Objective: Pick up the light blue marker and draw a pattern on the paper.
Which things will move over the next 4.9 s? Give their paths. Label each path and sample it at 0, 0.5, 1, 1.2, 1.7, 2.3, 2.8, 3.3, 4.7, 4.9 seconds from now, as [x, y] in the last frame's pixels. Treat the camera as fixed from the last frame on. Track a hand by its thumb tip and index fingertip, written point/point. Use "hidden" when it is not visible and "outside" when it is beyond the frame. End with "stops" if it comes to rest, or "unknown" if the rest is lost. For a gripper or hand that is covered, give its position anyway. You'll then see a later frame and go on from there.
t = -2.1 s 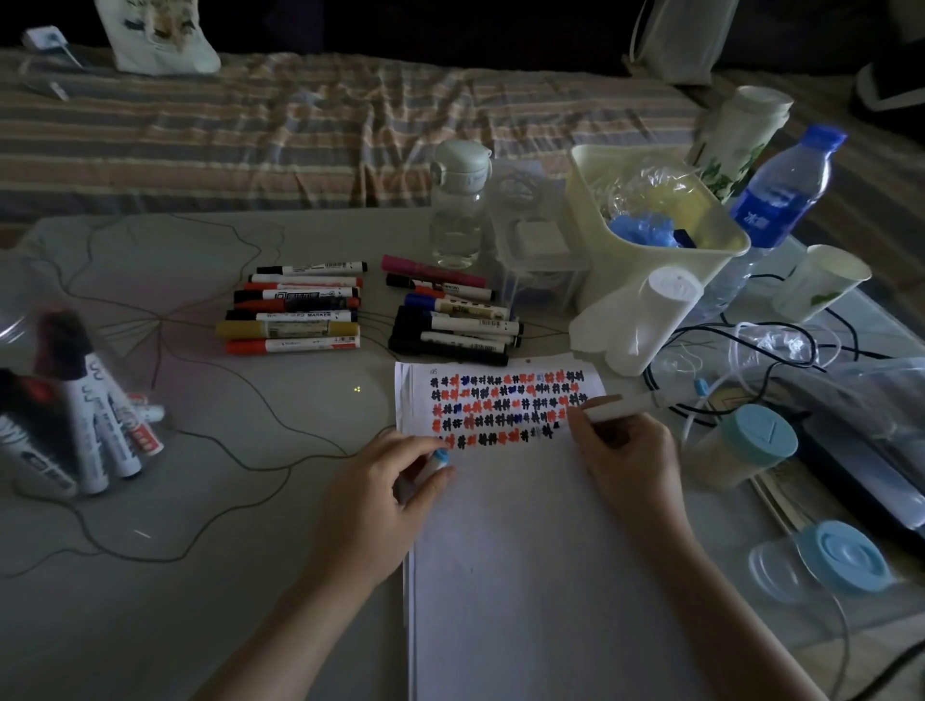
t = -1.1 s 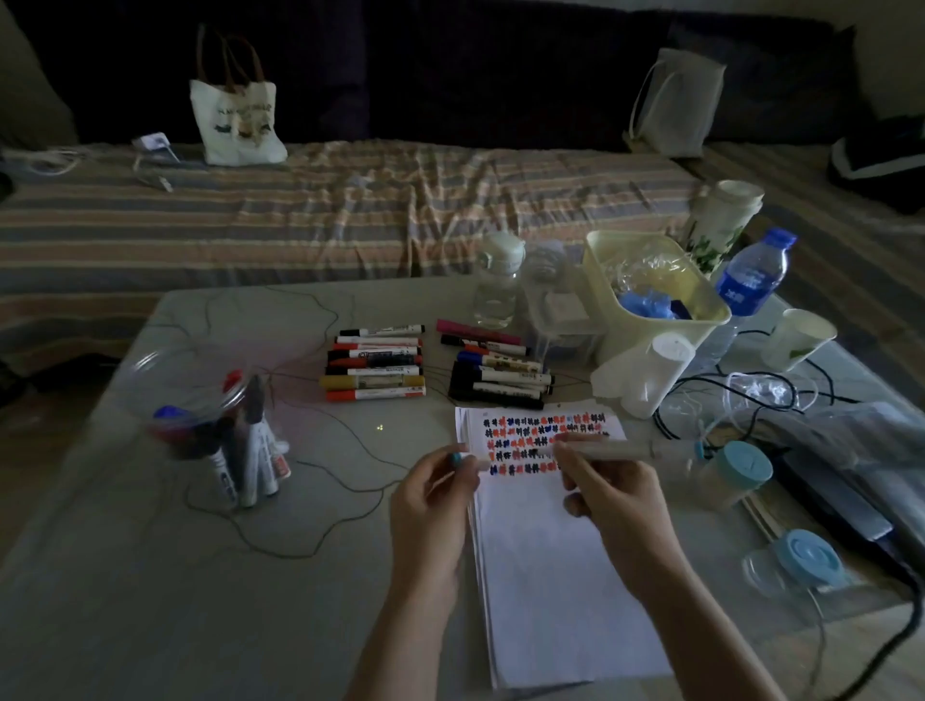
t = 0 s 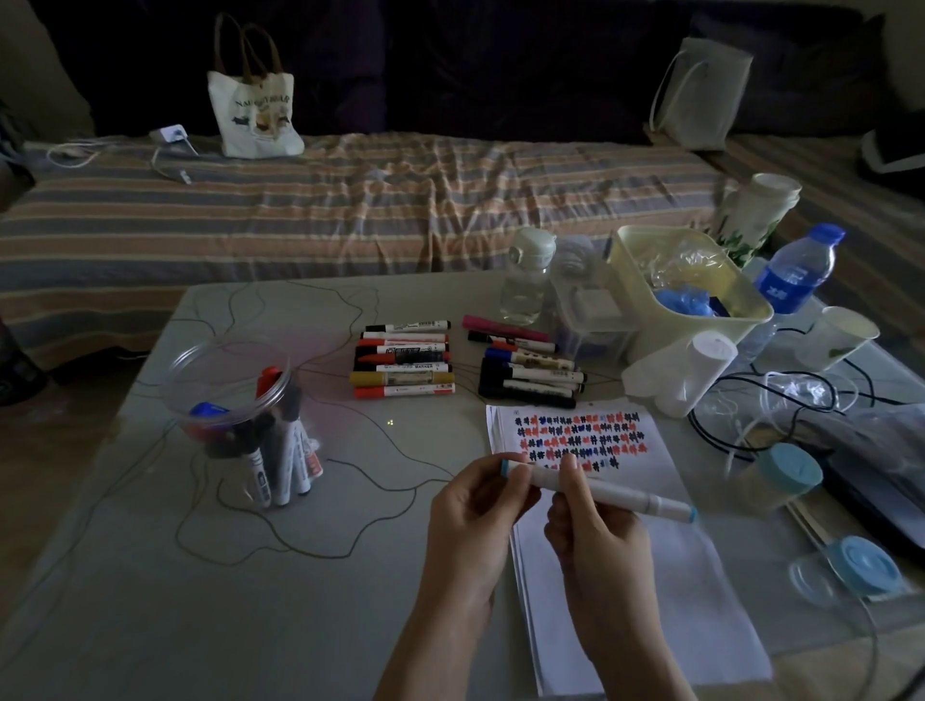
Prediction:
white marker with light blue ends: [601, 493] [601, 482] [591, 537] [591, 542] [574, 532] [622, 547] [606, 557] [590, 567] [719, 449] [722, 443]
light blue marker cap: [517, 471] [514, 479] [625, 620] [643, 629] hidden hidden hidden hidden [768, 445] [774, 440]
light blue marker cap: [676, 510] [679, 484] [564, 465] [551, 476] [536, 486] [573, 539] [556, 549] [549, 561] [501, 489] [500, 490]
left hand: [524, 470]/[529, 457] [527, 474]/[538, 473] [538, 465]/[546, 456] [544, 467]/[571, 465] [531, 472]/[562, 478] [597, 530]/[592, 528] [577, 543]/[572, 540] [569, 553]/[560, 555] [526, 490]/[512, 476] [524, 490]/[514, 473]
right hand: [565, 459]/[549, 488] [548, 457]/[541, 473] [574, 539]/[557, 512] [567, 522]/[546, 531] [556, 520]/[561, 560] [602, 555]/[598, 546] [577, 562]/[586, 563] [577, 569]/[571, 557] [657, 450]/[653, 448] [669, 434]/[658, 442]

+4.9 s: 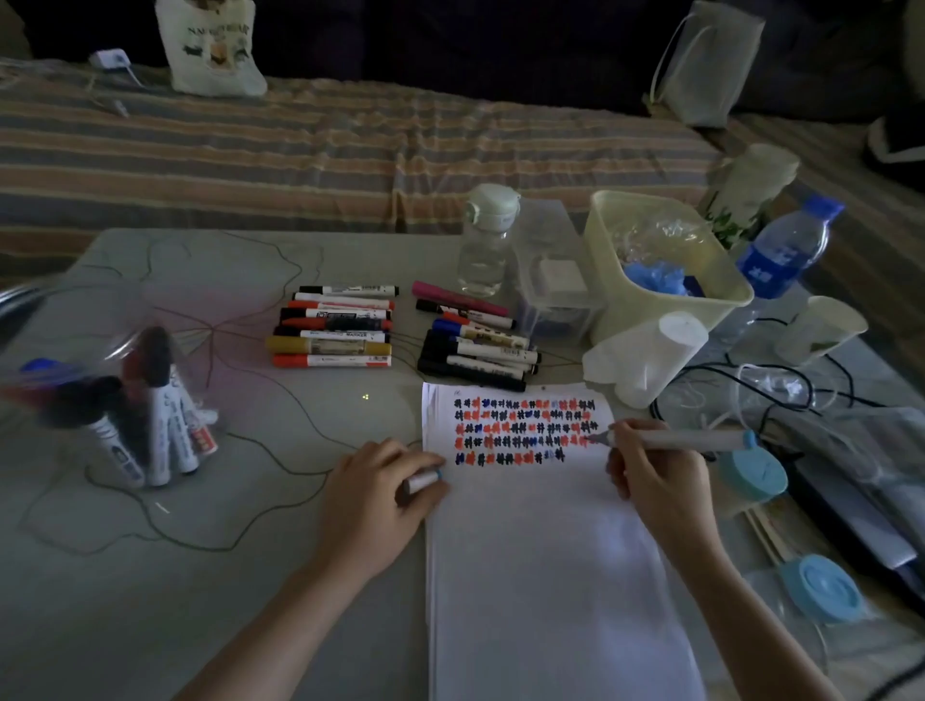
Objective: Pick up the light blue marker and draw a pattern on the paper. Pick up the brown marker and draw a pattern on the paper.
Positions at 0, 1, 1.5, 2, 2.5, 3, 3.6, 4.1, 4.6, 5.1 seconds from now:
white marker with light blue ends: [676, 439] [645, 444] [644, 446] [643, 442] [597, 442] [484, 517] [462, 493] [423, 460] [475, 331] [473, 333]
light blue marker cap: [734, 439] [697, 440] [694, 442] [696, 434] [677, 459] [560, 533] [539, 506] hidden hidden hidden
light blue marker cap: [422, 480] [421, 484] [421, 484] [418, 481] [362, 460] [343, 507] [356, 493] [350, 430] hidden hidden
left hand: [447, 481]/[443, 460] [454, 481]/[441, 461] [453, 480]/[442, 461] [439, 474]/[441, 458] [362, 439]/[359, 430] [332, 495]/[341, 495] [358, 480]/[354, 491] [348, 427]/[337, 410] [322, 438]/[316, 419] [315, 436]/[318, 421]
right hand: [619, 426]/[606, 434] [590, 438]/[591, 451] [586, 440]/[589, 452] [588, 440]/[591, 457] [519, 428]/[506, 431] [415, 493]/[409, 522] [401, 477]/[402, 508] [430, 475]/[415, 469] [502, 332]/[500, 326] [327, 350]/[332, 319]

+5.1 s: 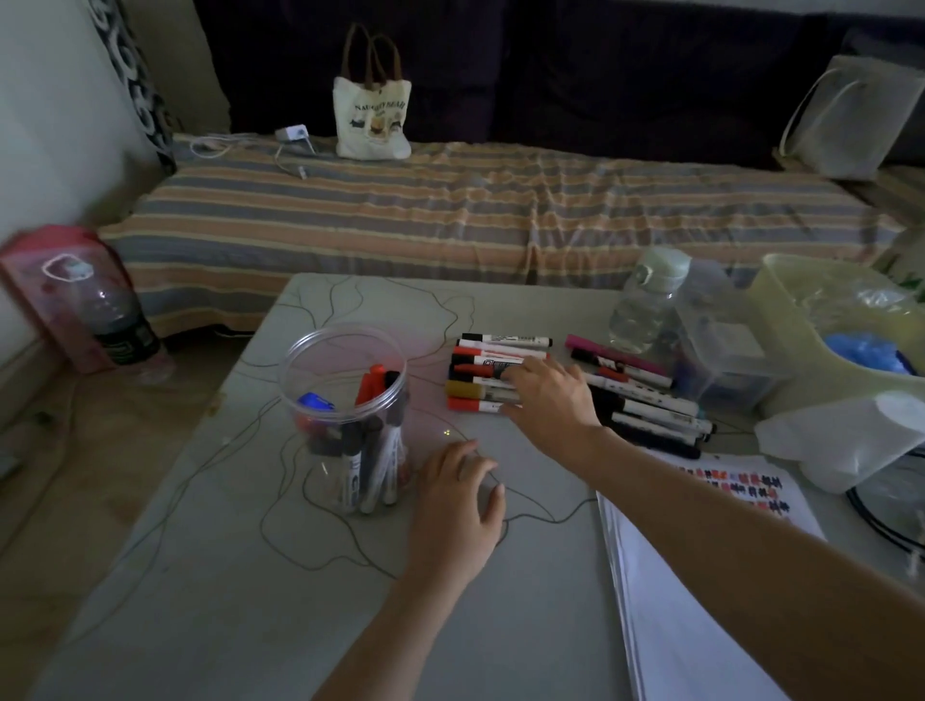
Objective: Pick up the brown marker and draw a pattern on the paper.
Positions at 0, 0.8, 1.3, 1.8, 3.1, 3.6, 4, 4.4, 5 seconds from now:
brown marker: [494, 393] [643, 544] [711, 660] [749, 667] [876, 537] [868, 535] [873, 536] [871, 537] [909, 518]
brown marker cap: [462, 389] [624, 475] [654, 570] [553, 508] [598, 547] [597, 530] [595, 530] [593, 531] [613, 523]
left hand: [498, 484]/[493, 468] [618, 503]/[639, 497] [648, 554]/[667, 552] [576, 515]/[570, 509] [653, 559]/[626, 514] [653, 558]/[624, 511] [652, 559]/[621, 511] [636, 539]/[620, 507] [644, 537]/[641, 509]
right hand: [501, 399]/[505, 369] [637, 558]/[611, 575] [676, 613]/[666, 668] [719, 637]/[696, 631] [802, 526]/[795, 538] [797, 523]/[799, 551] [798, 527]/[802, 549] [795, 526]/[796, 547] [822, 506]/[812, 511]

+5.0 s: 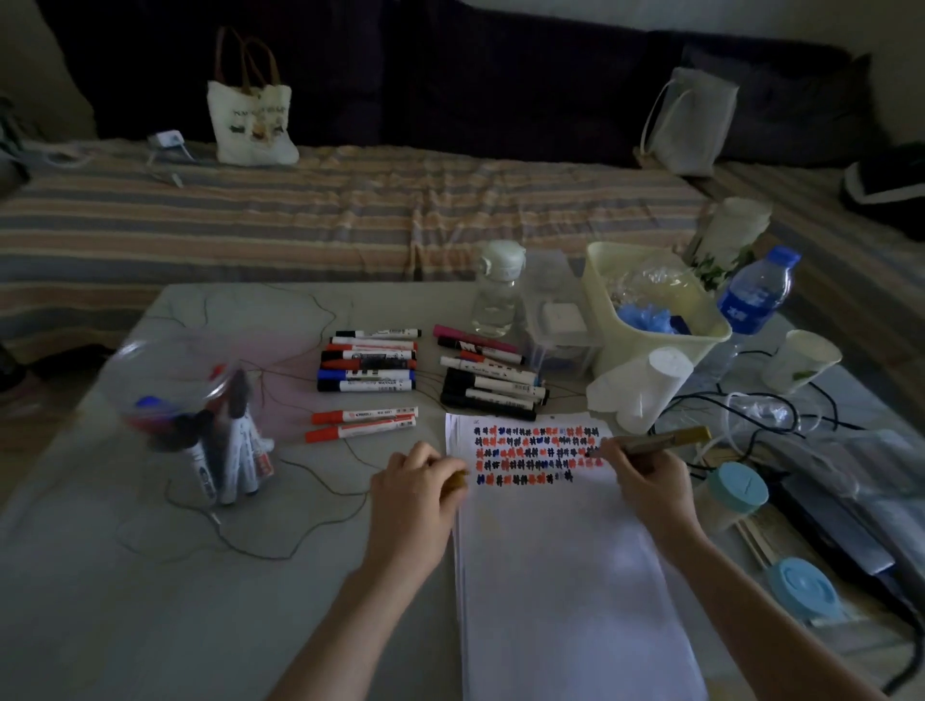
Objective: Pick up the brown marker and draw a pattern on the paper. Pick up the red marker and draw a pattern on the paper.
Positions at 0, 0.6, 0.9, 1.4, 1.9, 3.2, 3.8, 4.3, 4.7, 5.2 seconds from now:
brown marker: [653, 442] [558, 481] [534, 475] [522, 472] [487, 469] [494, 360] stops
brown marker cap: [457, 481] [466, 476] [480, 475] [477, 470] [439, 450] [463, 353] stops
red marker with white barrel: [361, 428] [361, 428] [361, 428] [361, 428] [361, 428] [356, 431] [450, 496] [518, 531] [547, 515] [653, 453]
red marker cap: [322, 434] [322, 434] [322, 434] [322, 434] [322, 434] [322, 434] [425, 449] [375, 466] [440, 488] [454, 491]
left hand: [469, 487]/[469, 464] [435, 469]/[434, 462] [441, 465]/[440, 458] [446, 465]/[443, 463] [413, 449]/[410, 432] [369, 483]/[371, 463] [404, 440]/[437, 441] [371, 452]/[382, 449] [457, 487]/[451, 489] [490, 503]/[475, 476]
right hand: [603, 443]/[600, 448] [521, 462]/[505, 479] [499, 460]/[488, 476] [476, 462]/[476, 476] [511, 473]/[501, 476] [351, 435]/[350, 415] [429, 476]/[419, 499] [497, 518]/[497, 552] [545, 510]/[518, 486] [614, 452]/[610, 459]

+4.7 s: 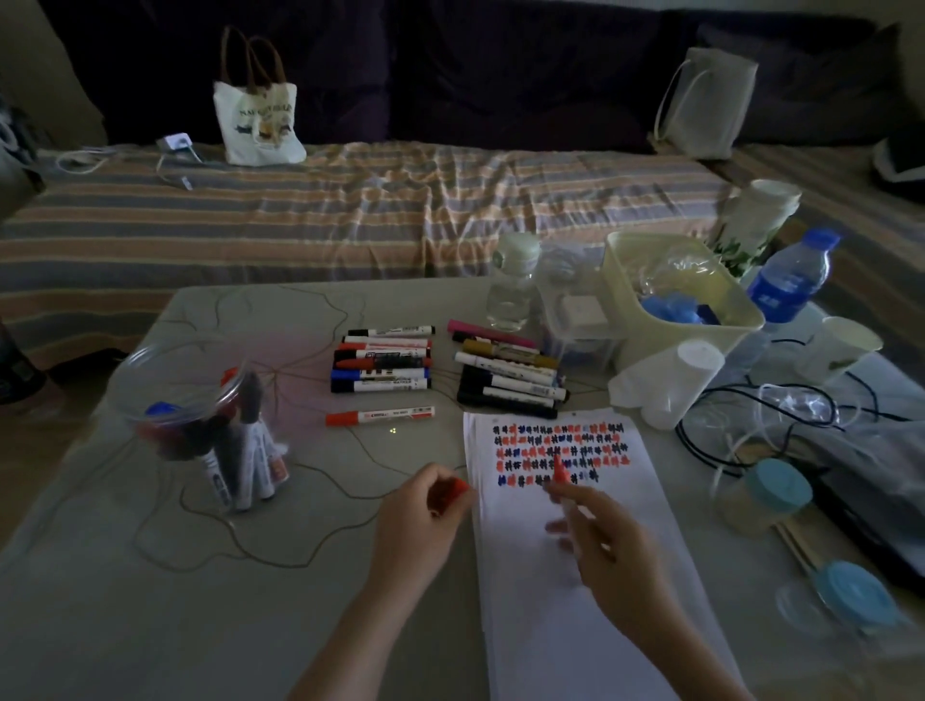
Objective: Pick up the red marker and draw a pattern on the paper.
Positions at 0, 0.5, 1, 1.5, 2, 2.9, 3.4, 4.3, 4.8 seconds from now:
red marker with white barrel: [572, 517] [685, 450] [664, 454] [664, 456] [659, 457] [658, 428] [542, 496] [519, 481] [516, 476]
red marker cap: [458, 490] [474, 491] [472, 491] [471, 490] [472, 490] [444, 455] [399, 477] [452, 475] [453, 477]
left hand: [476, 489]/[469, 491] [511, 505]/[493, 476] [513, 507]/[491, 475] [510, 507]/[489, 475] [511, 507]/[491, 475] [468, 451]/[461, 428] [422, 476]/[413, 461] [457, 472]/[463, 470] [463, 476]/[465, 477]
right hand: [570, 512]/[541, 487] [642, 449]/[636, 457] [619, 455]/[620, 465] [621, 455]/[622, 469] [616, 457]/[618, 469] [608, 424]/[605, 428] [509, 484]/[500, 491] [487, 481]/[482, 480] [486, 471]/[482, 485]

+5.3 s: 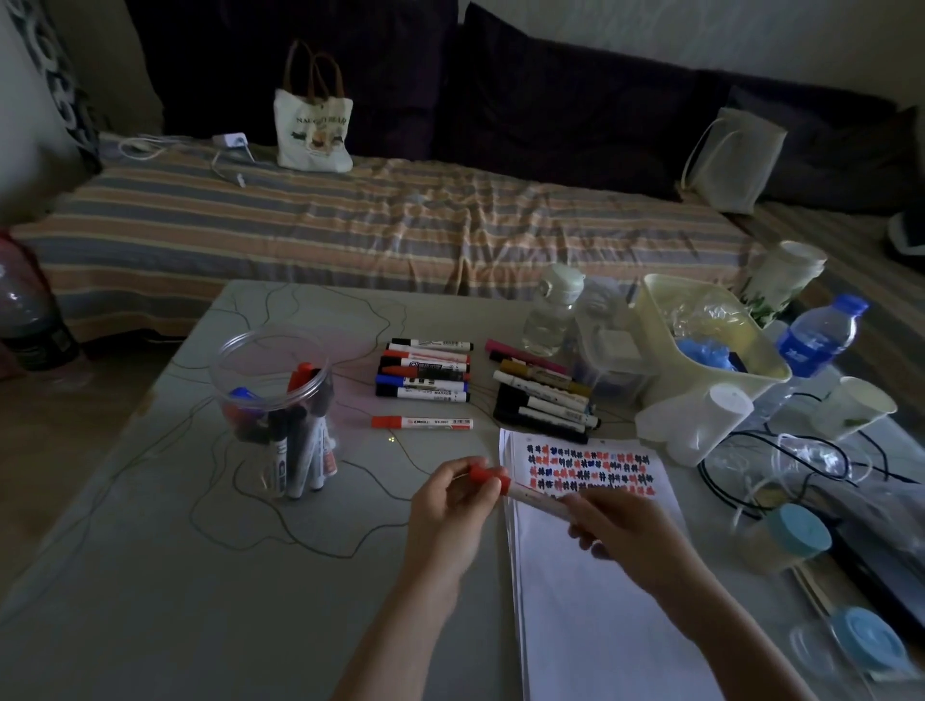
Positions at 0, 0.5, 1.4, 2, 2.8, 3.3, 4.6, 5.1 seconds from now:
red marker with white barrel: [541, 502] [563, 389] [557, 533] [583, 539] [553, 437] [545, 436] stops
red marker cap: [490, 478] [532, 382] [533, 535] [539, 528] [520, 429] [510, 425] stops
red marker with white barrel: [422, 423] [422, 423] [485, 401] [669, 510] [635, 511] [602, 537] [695, 492] [686, 493]
red marker cap: [386, 422] [386, 422] [451, 373] [651, 470] [612, 478] [576, 500] [506, 498] [507, 497]
left hand: [497, 482]/[491, 462] [425, 477]/[417, 466] [422, 470]/[418, 460] [537, 522]/[554, 512] [526, 416]/[523, 407] [561, 482]/[582, 491] [539, 515]/[522, 490] [539, 517]/[521, 490]
right hand: [568, 506]/[562, 517] [578, 393]/[574, 383] [482, 405]/[480, 399] [670, 525]/[670, 511] [639, 522]/[630, 506] [596, 532]/[594, 555] [651, 494]/[653, 505] [647, 492]/[646, 505]

